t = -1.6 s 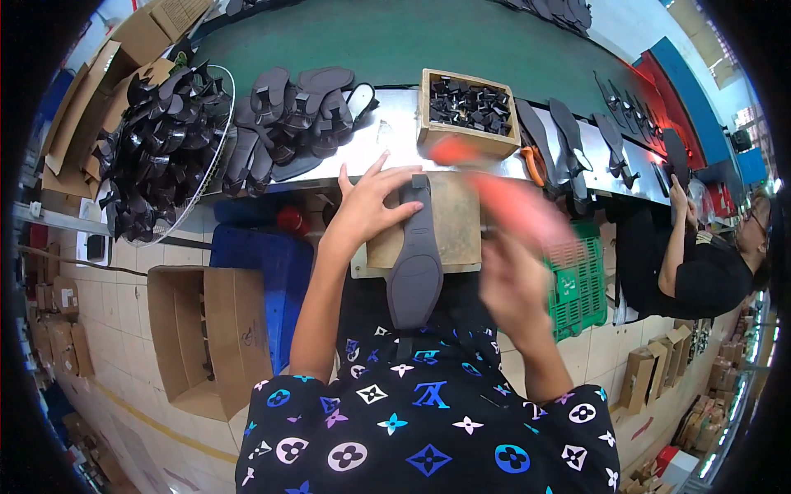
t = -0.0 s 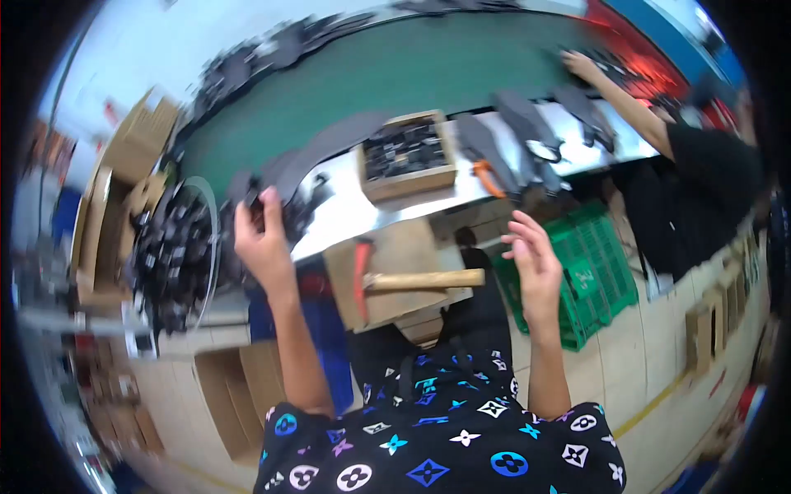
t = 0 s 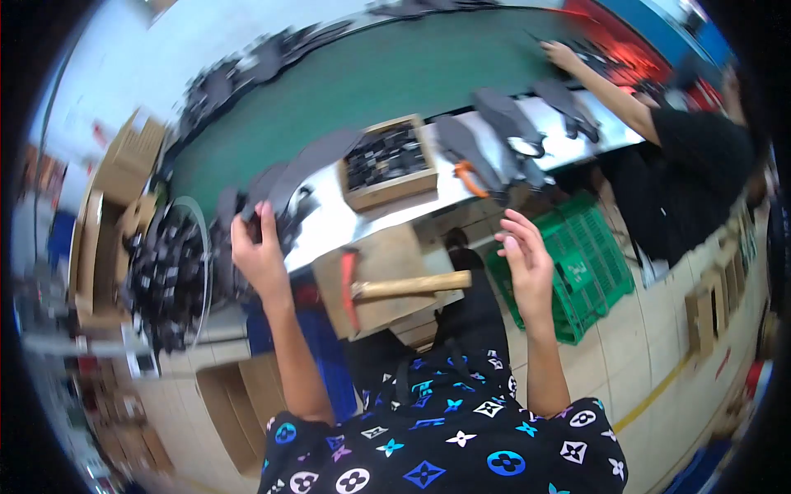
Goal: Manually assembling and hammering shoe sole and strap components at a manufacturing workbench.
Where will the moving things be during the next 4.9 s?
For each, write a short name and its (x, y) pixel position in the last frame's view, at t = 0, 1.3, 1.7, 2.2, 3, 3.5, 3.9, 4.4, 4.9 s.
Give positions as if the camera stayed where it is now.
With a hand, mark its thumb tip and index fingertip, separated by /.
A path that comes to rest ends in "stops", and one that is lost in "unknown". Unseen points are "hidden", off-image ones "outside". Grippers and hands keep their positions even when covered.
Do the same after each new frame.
red-headed hammer with wooden handle: (377, 289) (377, 289) (528, 322) (533, 288) (491, 204) (431, 217) (389, 204) (368, 235) (401, 245)
dark heeled shoe sole: (303, 167) (325, 181) stops
dark heeled shoe sole: hidden (288, 338) (386, 314) stops
small black heel tip with pin: hidden hidden hidden hidden (408, 259) (390, 276) (366, 245) stops
left hand: (271, 208)/(267, 212) (233, 309)/(228, 282) (366, 246)/(340, 215) (397, 162)/(391, 157) (391, 277)/(389, 265) (386, 290)/(381, 264) (374, 256)/(364, 239) (370, 259)/(362, 243) (370, 262)/(368, 242)
right hand: (509, 239)/(506, 222) (393, 295)/(404, 250) (507, 326)/(514, 329) (515, 299)/(508, 304) (420, 267)/(415, 243) (397, 284)/(398, 272) (376, 247)/(374, 234) (374, 256)/(368, 241) (401, 294)/(396, 264)

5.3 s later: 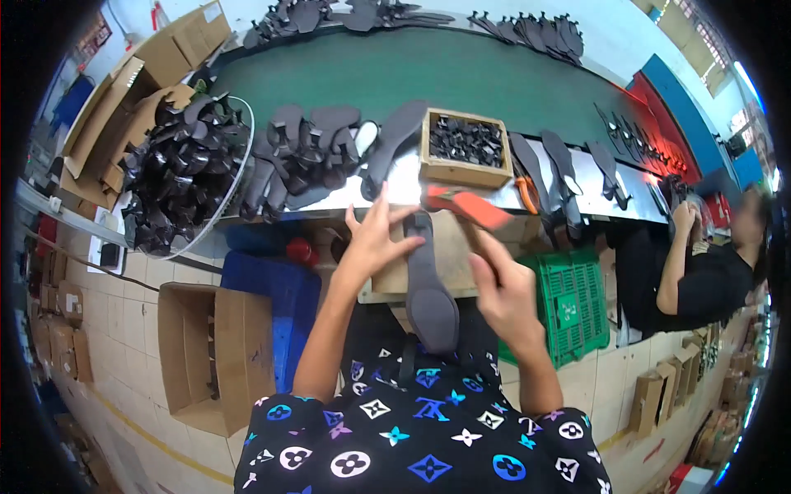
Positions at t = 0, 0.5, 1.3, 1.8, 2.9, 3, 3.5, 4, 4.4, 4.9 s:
red-headed hammer with wooden handle: (470, 216) (501, 223) (456, 268) (407, 266) (480, 274) (518, 298) (554, 307) (560, 205) (547, 197) (530, 193)
dark heeled shoe sole: (428, 284) (435, 296) (448, 304) (340, 122) (344, 134) stops
dark heeled shoe sole: (560, 163) (560, 163) (560, 163) (560, 163) (417, 261) (419, 270) (429, 275) stops
small black heel tip with pin: (420, 221) (431, 246) (443, 230) hidden hidden hidden hidden hidden hidden hidden
small black heel tip with pin: hidden hidden hidden hidden hidden hidden hidden (522, 203) (484, 228) (462, 227)
left hand: (422, 240)/(405, 197) (432, 268)/(423, 257) (434, 258)/(424, 250) (337, 137)/(322, 124) (421, 229)/(392, 183) (420, 230)/(391, 184) (449, 133)/(445, 131) (507, 207)/(499, 203) (470, 244)/(460, 245) (452, 248)/(443, 246)
right hand: (481, 264)/(482, 233) (493, 256)/(499, 222) (494, 287)/(488, 260) (576, 220)/(596, 209) (489, 300)/(496, 295) (508, 314)/(508, 316) (536, 312)/(537, 300) (544, 231)/(532, 213) (493, 243)/(490, 217) (471, 239)/(468, 223)

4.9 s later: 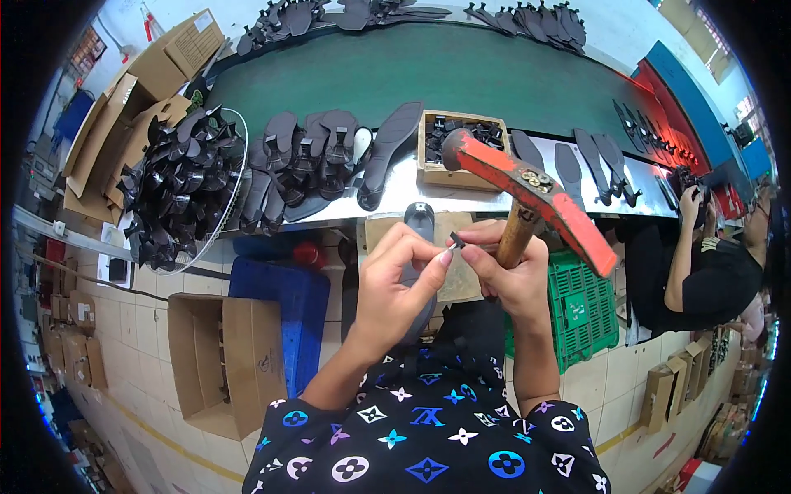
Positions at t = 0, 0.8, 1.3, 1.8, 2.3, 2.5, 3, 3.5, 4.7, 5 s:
red-headed hammer with wooden handle: (528, 200) (425, 208) (454, 215) (602, 269) (490, 233) (449, 225) (425, 281) (425, 281) (471, 294) (535, 340)
dark heeled shoe sole: (418, 272) (418, 272) (418, 272) (418, 272) (418, 272) (415, 336) (421, 416) (316, 104) (304, 139) (304, 139)
dark heeled shoe sole: (569, 170) (569, 170) (569, 170) (569, 170) (569, 170) (569, 170) (569, 170) (569, 170) (416, 279) (428, 290)
small black heel tip with pin: (456, 241) (431, 232) (421, 228) (426, 227) (426, 227) (412, 281) (464, 364) hidden hidden hidden
left hand: (446, 262)/(438, 260) (422, 233)/(418, 215) (420, 240)/(421, 222) (428, 246)/(406, 192) (423, 252)/(419, 224) (416, 297)/(423, 285) (458, 389)/(474, 391) (294, 111)/(281, 125) (421, 243)/(388, 212) (438, 190)/(430, 159)
right hand: (465, 253)/(462, 235) (436, 230)/(436, 215) (456, 258)/(459, 235) (510, 296)/(523, 253) (483, 281)/(487, 255) (467, 273)/(473, 243) (476, 382)/(456, 351) (570, 239)/(573, 225) (486, 312)/(497, 300) (516, 345)/(513, 346)

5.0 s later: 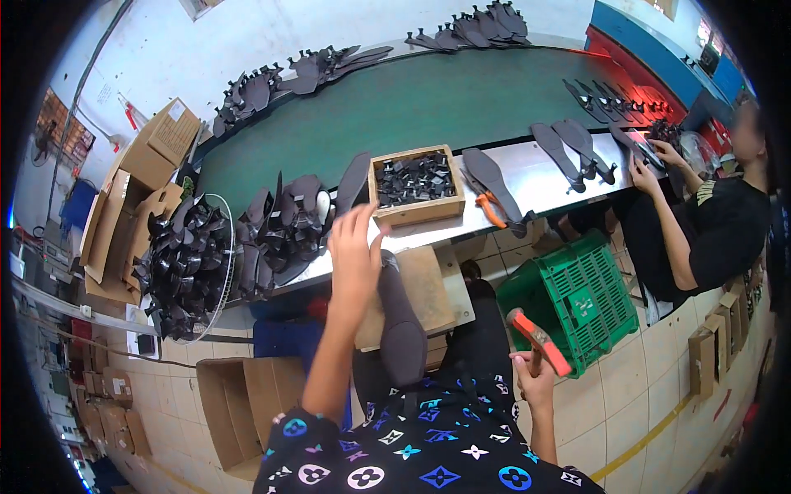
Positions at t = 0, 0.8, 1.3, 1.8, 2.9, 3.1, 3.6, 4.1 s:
red-headed hammer with wooden handle: (538, 346) (505, 219) (478, 245) (475, 236) (380, 264) (405, 237) (513, 291) (449, 267)
small black heel tip with pin: hidden (396, 294) (336, 318) (346, 314) (366, 279) (368, 275) (369, 284) (369, 284)
left hand: (387, 232)/(371, 207) (395, 289)/(399, 275) (372, 310)/(390, 303) (389, 318)/(408, 313) (388, 277)/(382, 267) (388, 279)/(385, 265) (398, 287)/(356, 239) (392, 297)/(387, 277)
right hand: (514, 356)/(513, 358) (440, 287)/(435, 270) (393, 321)/(394, 298) (405, 319)/(402, 302) (405, 273)/(394, 257) (410, 288)/(408, 263) (437, 326)/(436, 299) (441, 307)/(440, 276)

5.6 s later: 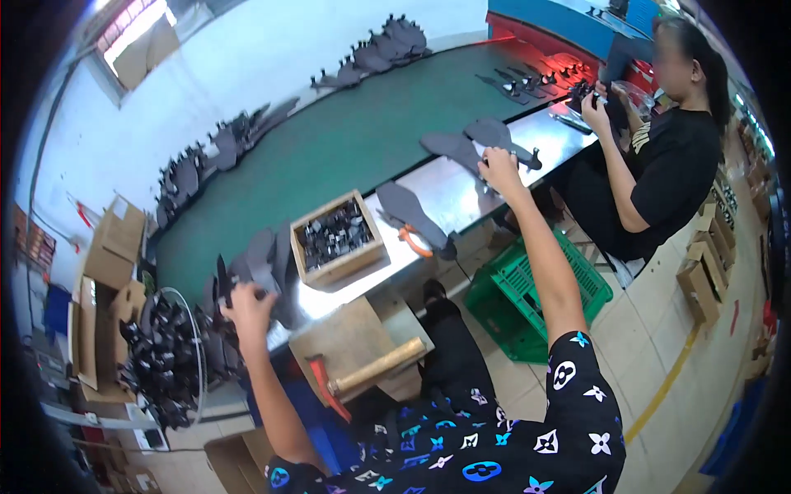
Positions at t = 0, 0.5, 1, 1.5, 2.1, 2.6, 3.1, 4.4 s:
red-headed hammer with wooden handle: (352, 380) (352, 380) (502, 352) (480, 305) (384, 275) (313, 318) (323, 317) (336, 341)
dark heeled shoe sole: (461, 153) (234, 374) (351, 376) (353, 379) (353, 379) (353, 379) (353, 379) (378, 460)
small black heel tip with pin: hidden hidden hidden hidden (338, 324) (331, 327) (326, 329) (355, 407)
left hand: (267, 292)/(252, 287) (250, 357)/(220, 344) (326, 316)/(298, 293) (304, 236)/(298, 239) (333, 337)/(310, 323) (331, 333)/(321, 321) (328, 336)/(322, 322) (357, 429)/(364, 423)
right hand: (476, 160)/(488, 150) (328, 383)/(318, 329) (484, 365)/(487, 370) (458, 322)/(454, 325) (345, 331)/(344, 319) (335, 331)/(325, 318) (344, 346)/(336, 327) (369, 342)/(343, 325)

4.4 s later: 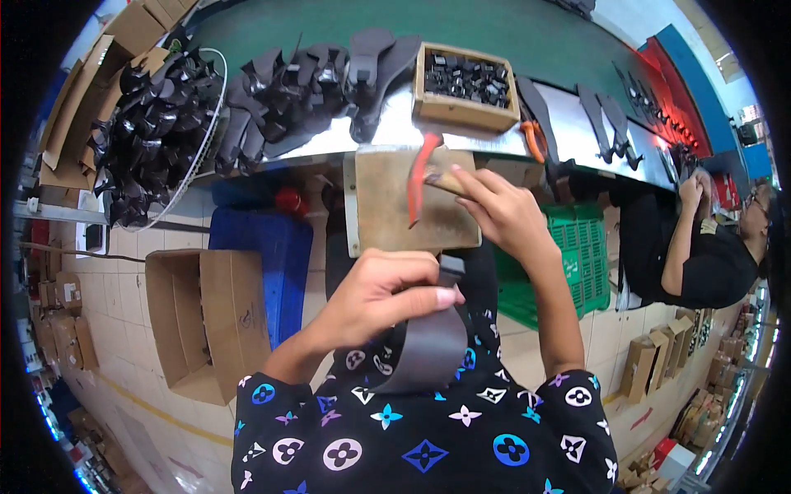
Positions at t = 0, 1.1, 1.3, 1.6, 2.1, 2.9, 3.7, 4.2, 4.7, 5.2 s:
red-headed hammer with wooden handle: (435, 179) (455, 206) (455, 206) (455, 206) (455, 206) (523, 267) (582, 146) (455, 112) (425, 137) (582, 175)
dark heeled shoe sole: (426, 346) (468, 334) (483, 302) (475, 73) (375, 54) stops
dark heeled shoe sole: (596, 120) (596, 120) (596, 120) (598, 117) (577, 122) (430, 215) stops
small black heel tip with pin: hidden hidden hidden hidden hidden hidden (508, 162) (432, 149) (423, 158) (423, 159)
left hand: (444, 295)/(446, 290) (507, 285)/(505, 296) (525, 245)/(518, 256) (452, 44)/(434, 45) (467, 148)/(460, 58) (414, 85)/(416, 75) (482, 189)/(499, 162) (429, 162)/(422, 145) (423, 171)/(420, 151) (426, 187)/(396, 120)
right hand: (465, 201)/(457, 167) (510, 275)/(495, 259) (524, 230)/(515, 212) (601, 134)/(611, 127) (589, 148)/(573, 137) (497, 281)/(499, 288) (508, 179)/(506, 163) (442, 153)/(441, 139) (445, 170)/(445, 152) (536, 235)/(542, 198)

